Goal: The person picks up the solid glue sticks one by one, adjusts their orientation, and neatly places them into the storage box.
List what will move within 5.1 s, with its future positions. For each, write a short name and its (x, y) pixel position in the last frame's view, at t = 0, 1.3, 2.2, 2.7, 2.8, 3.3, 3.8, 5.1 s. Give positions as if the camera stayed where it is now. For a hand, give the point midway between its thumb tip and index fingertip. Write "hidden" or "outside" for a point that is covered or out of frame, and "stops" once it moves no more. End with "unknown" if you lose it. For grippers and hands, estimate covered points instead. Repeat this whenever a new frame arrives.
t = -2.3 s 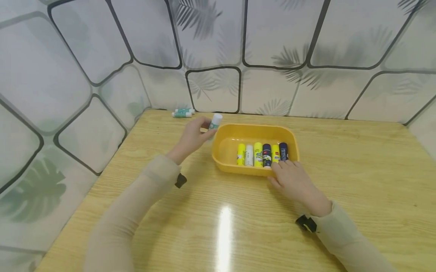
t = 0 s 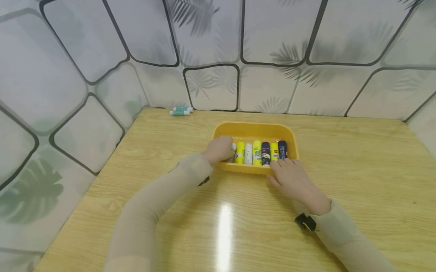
left hand: (232, 151) (233, 154) (232, 138) (212, 124) (207, 122) (196, 120) (191, 119) (184, 113)

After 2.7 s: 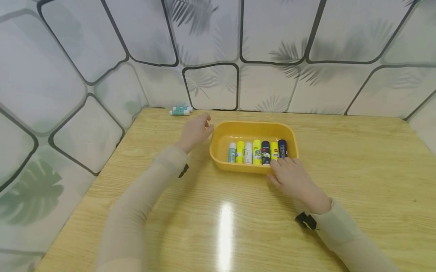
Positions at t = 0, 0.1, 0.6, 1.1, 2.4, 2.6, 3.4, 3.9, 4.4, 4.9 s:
teal and white glue stick: (179, 113) (179, 113) (179, 113) (179, 113) (183, 113) (183, 113) (183, 117) (182, 124) (184, 130) (186, 138)
left hand: (212, 124) (206, 122) (196, 120) (190, 119) (184, 113) (183, 114) (184, 118) (184, 125) (187, 131) (188, 141)

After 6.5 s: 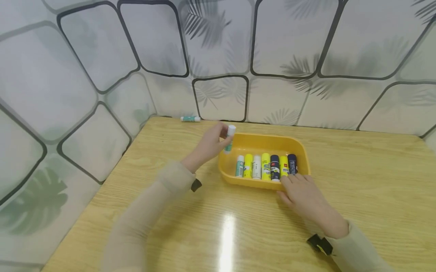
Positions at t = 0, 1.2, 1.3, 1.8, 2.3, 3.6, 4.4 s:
teal and white glue stick: (230, 138) (235, 160) (235, 161) (234, 166) stops
left hand: (231, 134) (239, 153) (240, 153) (239, 156) (237, 159) (237, 160) (237, 149)

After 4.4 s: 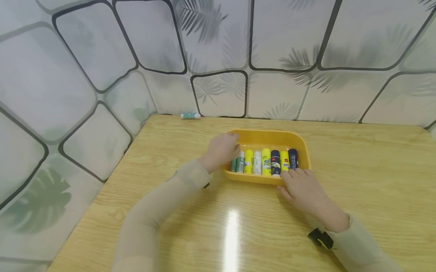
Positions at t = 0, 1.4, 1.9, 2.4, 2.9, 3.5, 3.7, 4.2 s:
left hand: (237, 146) (200, 121) (194, 122) (193, 125) (197, 122) (197, 122) stops

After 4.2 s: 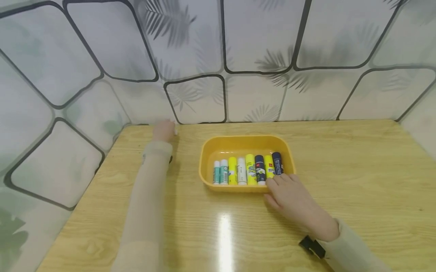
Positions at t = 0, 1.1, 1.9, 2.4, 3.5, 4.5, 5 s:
teal and white glue stick: (172, 130) (187, 136) (209, 148) (211, 163) (209, 171) (209, 171) (206, 166)
left hand: (172, 131) (191, 133) (213, 141) (214, 152) (213, 161) (215, 163) (220, 190)

